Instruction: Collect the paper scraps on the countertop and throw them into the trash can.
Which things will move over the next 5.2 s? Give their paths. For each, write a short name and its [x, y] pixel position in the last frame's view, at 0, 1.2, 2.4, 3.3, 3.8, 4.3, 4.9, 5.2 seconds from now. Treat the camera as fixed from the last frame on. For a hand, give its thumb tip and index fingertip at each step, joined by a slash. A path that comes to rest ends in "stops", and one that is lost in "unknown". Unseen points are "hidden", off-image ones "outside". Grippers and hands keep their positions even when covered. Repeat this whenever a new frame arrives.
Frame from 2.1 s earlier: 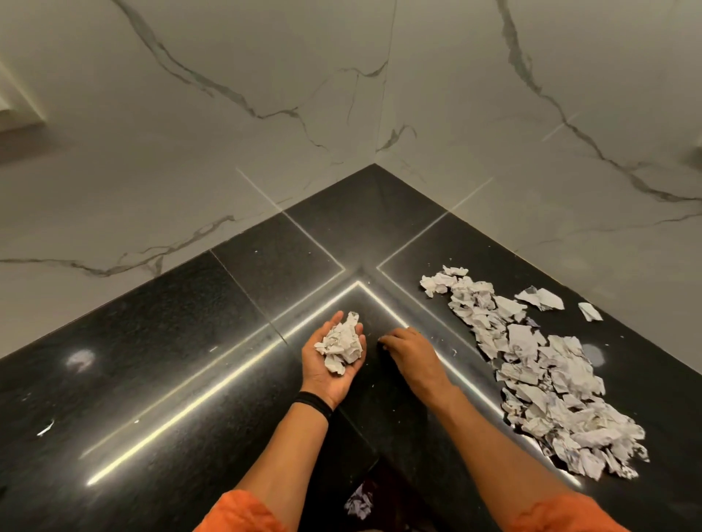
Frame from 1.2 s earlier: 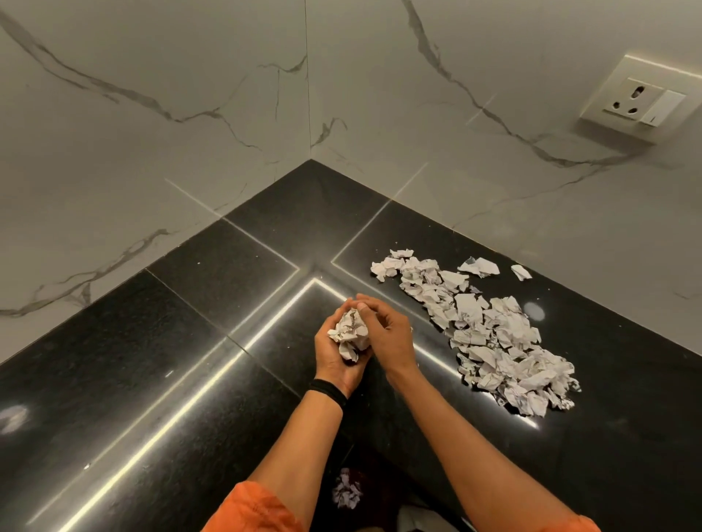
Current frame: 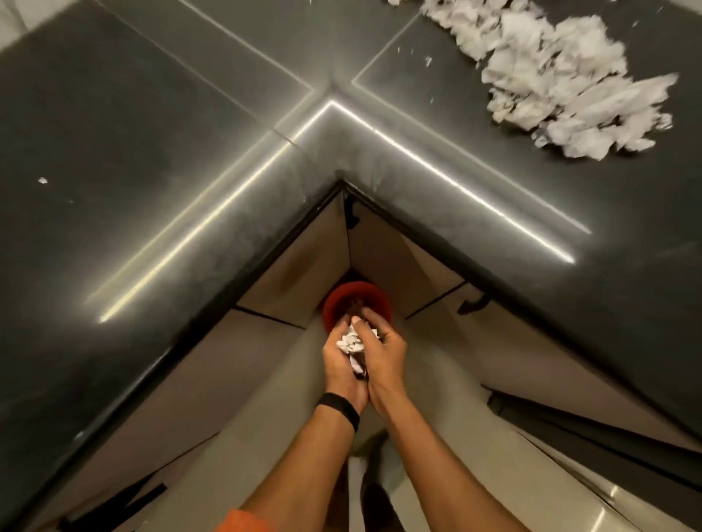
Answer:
handful of white paper scraps: [354, 344] [358, 321] hidden hidden hidden hidden hidden hidden
handful of white paper scraps: hidden hidden hidden hidden hidden [433, 70] [458, 55] [468, 63]
left hand: [352, 326]/[368, 321] [329, 305]/[344, 303] [457, 125]/[497, 125] [449, 27]/[471, 42] [478, 37]/[495, 49] [447, 49]/[455, 49] [457, 33]/[475, 31] [476, 35]/[488, 39]
right hand: [354, 327]/[356, 317] [386, 329]/[378, 321] [539, 180]/[525, 163] [493, 101]/[489, 90] [488, 51]/[493, 31] [476, 109]/[467, 104] [526, 63]/[531, 41] [559, 40]/[559, 41]

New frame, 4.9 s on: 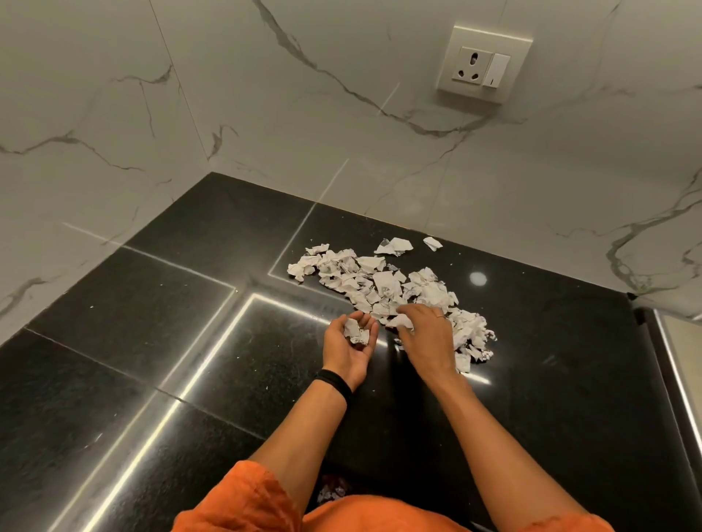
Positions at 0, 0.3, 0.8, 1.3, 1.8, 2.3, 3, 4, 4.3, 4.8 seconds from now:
handful of white paper scraps: [356, 331] [364, 333] [372, 332] [366, 339] [364, 335] [349, 334] [348, 331] [346, 332] [333, 333] [341, 328]
left hand: [351, 317]/[363, 316] [364, 316]/[372, 317] [354, 313]/[380, 314] [353, 318]/[374, 323] [349, 316]/[372, 316] [333, 317]/[354, 317] [334, 313]/[355, 311] [331, 316]/[351, 311] [316, 317]/[338, 313] [325, 313]/[344, 311]
right hand: [401, 326]/[398, 310] [415, 316]/[415, 313] [403, 309]/[399, 307] [403, 343]/[397, 336] [398, 298]/[390, 288] [392, 305]/[395, 297] [382, 323]/[382, 305] [370, 302]/[367, 299] [361, 317]/[355, 303] [379, 312]/[379, 305]

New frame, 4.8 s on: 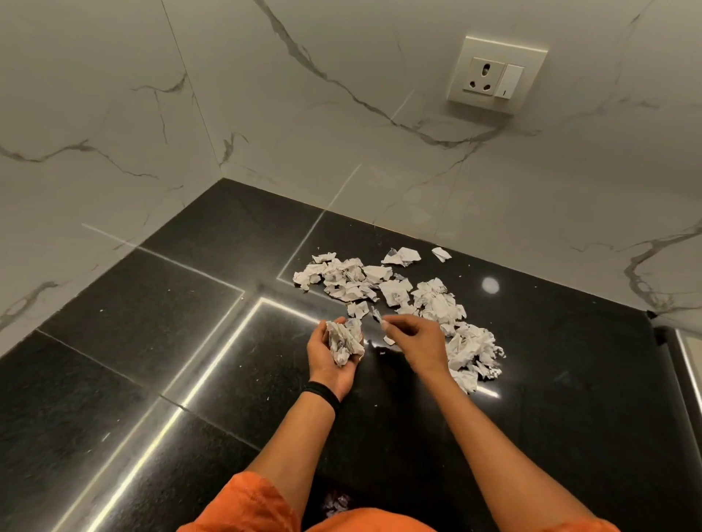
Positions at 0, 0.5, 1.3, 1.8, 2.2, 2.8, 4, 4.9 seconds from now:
handful of white paper scraps: [344, 340] [346, 336] [342, 338] [337, 335] [321, 332] [335, 330] [306, 334] [323, 337]
left hand: [328, 324]/[348, 323] [331, 317]/[351, 313] [327, 322]/[346, 318] [322, 319]/[339, 314] [306, 317]/[323, 312] [325, 313]/[344, 311] [290, 322]/[307, 313] [310, 318]/[328, 312]
right hand: [383, 326]/[384, 318] [358, 319]/[352, 312] [379, 330]/[375, 323] [361, 304]/[357, 301] [347, 319]/[341, 313] [346, 316]/[341, 308] [349, 343]/[339, 337] [330, 317]/[325, 306]

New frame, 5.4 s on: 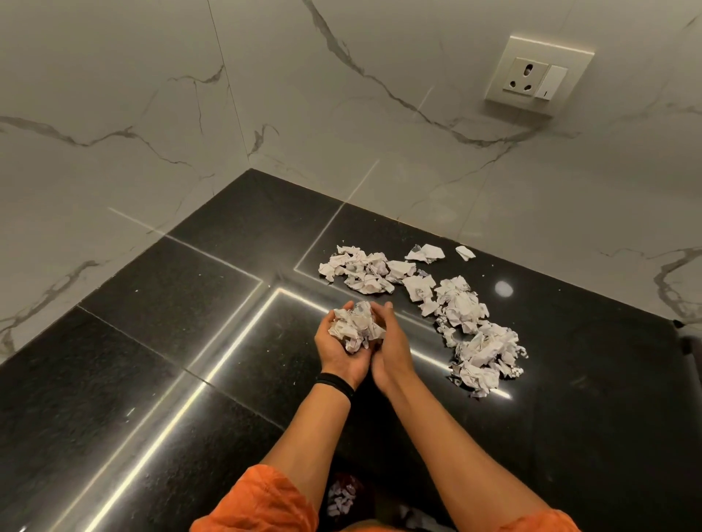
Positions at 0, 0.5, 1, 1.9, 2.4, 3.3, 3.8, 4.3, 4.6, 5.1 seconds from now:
handful of white paper scraps: [354, 326] [338, 338] [316, 340] [337, 355] [346, 484] outside outside hidden hidden hidden
left hand: [341, 309]/[358, 305] [323, 322]/[339, 316] [297, 325]/[315, 319] [326, 337]/[341, 331] [326, 460]/[343, 451] outside/[335, 526] outside outside outside [450, 408]/[463, 395]
right hand: [385, 304]/[364, 306] [377, 320]/[365, 316] [359, 352]/[354, 345] [353, 343]/[346, 328] [356, 452]/[348, 440] [352, 528]/[350, 524] outside outside outside [501, 430]/[498, 413]

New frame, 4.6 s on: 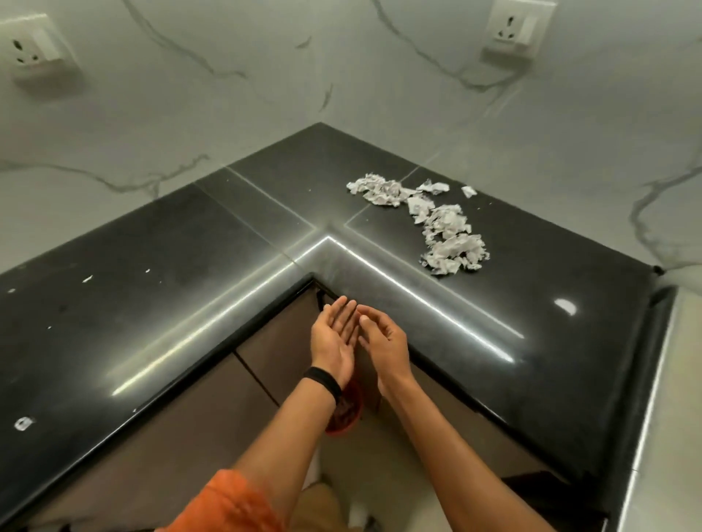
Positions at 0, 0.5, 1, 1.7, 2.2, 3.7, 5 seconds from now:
handful of white paper scraps: hidden [450, 264] [450, 264] [403, 264] [405, 271] [419, 266] [398, 256]
left hand: [332, 306]/[351, 300] [402, 253]/[417, 253] [414, 230]/[422, 232] [398, 227]/[413, 228] [405, 234]/[415, 236] [416, 224]/[430, 227] [385, 212]/[402, 219]
right hand: [362, 321]/[356, 309] [434, 271]/[435, 260] [443, 260]/[443, 252] [430, 256]/[429, 245] [433, 245]/[435, 239] [417, 229]/[416, 217] [422, 210]/[419, 209]

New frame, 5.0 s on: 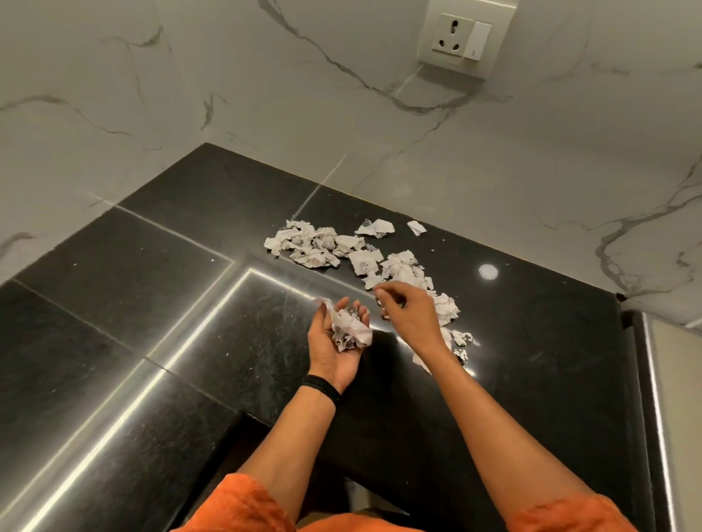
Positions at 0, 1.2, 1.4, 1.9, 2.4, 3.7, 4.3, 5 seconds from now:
handful of white paper scraps: [349, 327] [348, 315] [348, 313] [361, 307] [371, 319] [395, 331] [402, 338] [403, 337]
left hand: [329, 301]/[353, 304] [331, 299]/[350, 293] [331, 297]/[349, 293] [352, 291]/[370, 288] [367, 300]/[385, 293] [390, 308]/[411, 306] [392, 314]/[416, 311] [390, 316]/[414, 312]
right hand: [379, 293]/[373, 290] [384, 305]/[380, 286] [385, 314]/[374, 309] [366, 316]/[364, 300] [368, 301]/[367, 292] [416, 306]/[413, 297] [447, 375]/[442, 360] [459, 316]/[455, 305]

